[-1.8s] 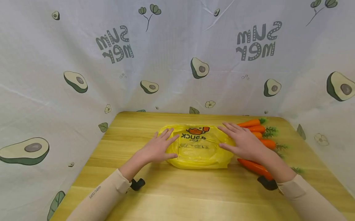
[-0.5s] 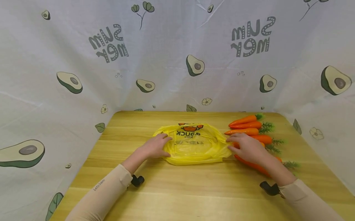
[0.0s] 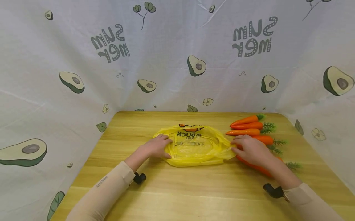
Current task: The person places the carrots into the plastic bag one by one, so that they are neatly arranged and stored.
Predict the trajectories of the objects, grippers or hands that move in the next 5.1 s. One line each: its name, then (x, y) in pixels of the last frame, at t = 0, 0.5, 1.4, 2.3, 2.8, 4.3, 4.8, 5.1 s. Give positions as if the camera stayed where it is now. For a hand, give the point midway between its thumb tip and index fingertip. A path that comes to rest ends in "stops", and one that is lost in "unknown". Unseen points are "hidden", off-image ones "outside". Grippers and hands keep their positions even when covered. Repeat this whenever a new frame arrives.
right hand: (238, 148) (238, 146) (253, 151) (264, 161) (264, 166) (268, 169) stops

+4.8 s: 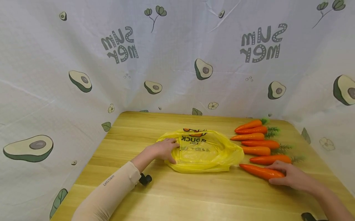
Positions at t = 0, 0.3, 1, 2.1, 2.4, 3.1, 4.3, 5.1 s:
orange carrot with green top: (264, 173) (264, 172) (268, 163) (256, 137) (240, 134) (209, 135) (195, 142) (199, 140)
right hand: (273, 176) (274, 176) (277, 167) (266, 142) (249, 139) (220, 138) (206, 145) (210, 142)

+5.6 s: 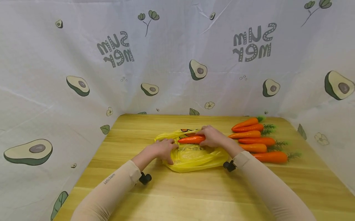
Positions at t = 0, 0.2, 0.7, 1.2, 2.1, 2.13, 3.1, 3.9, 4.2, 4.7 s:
right hand: (204, 141) (204, 140) (205, 139) (206, 138) (207, 135) (208, 135) (240, 139) (265, 147) (268, 149) (276, 152)

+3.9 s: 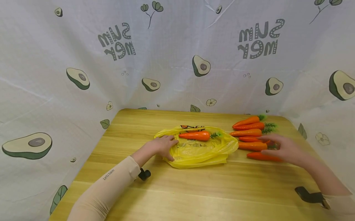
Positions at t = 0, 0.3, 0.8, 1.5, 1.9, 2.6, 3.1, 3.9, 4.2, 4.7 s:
orange carrot with green top: (266, 157) (266, 157) (266, 157) (269, 157) (269, 157) (268, 159) (267, 159) (267, 155) (266, 150) (261, 142)
right hand: (267, 146) (271, 148) (278, 152) (281, 155) (283, 158) (283, 160) (281, 162) (280, 158) (278, 152) (273, 144)

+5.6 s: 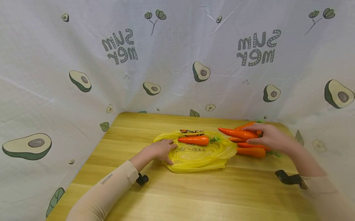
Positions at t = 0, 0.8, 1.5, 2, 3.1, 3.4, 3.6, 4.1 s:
orange carrot with green top: (240, 134) (225, 131) (213, 129) (206, 128) (196, 142) (194, 143) (194, 144) (194, 147)
right hand: (251, 138) (236, 134) (225, 131) (217, 130) (207, 143) (205, 144) stops

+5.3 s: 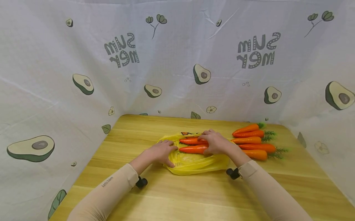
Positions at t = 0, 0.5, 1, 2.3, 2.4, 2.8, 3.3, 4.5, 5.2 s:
right hand: (207, 148) (208, 145) (223, 139) (255, 146) (257, 146) (261, 150) (263, 153) (264, 157) (264, 158)

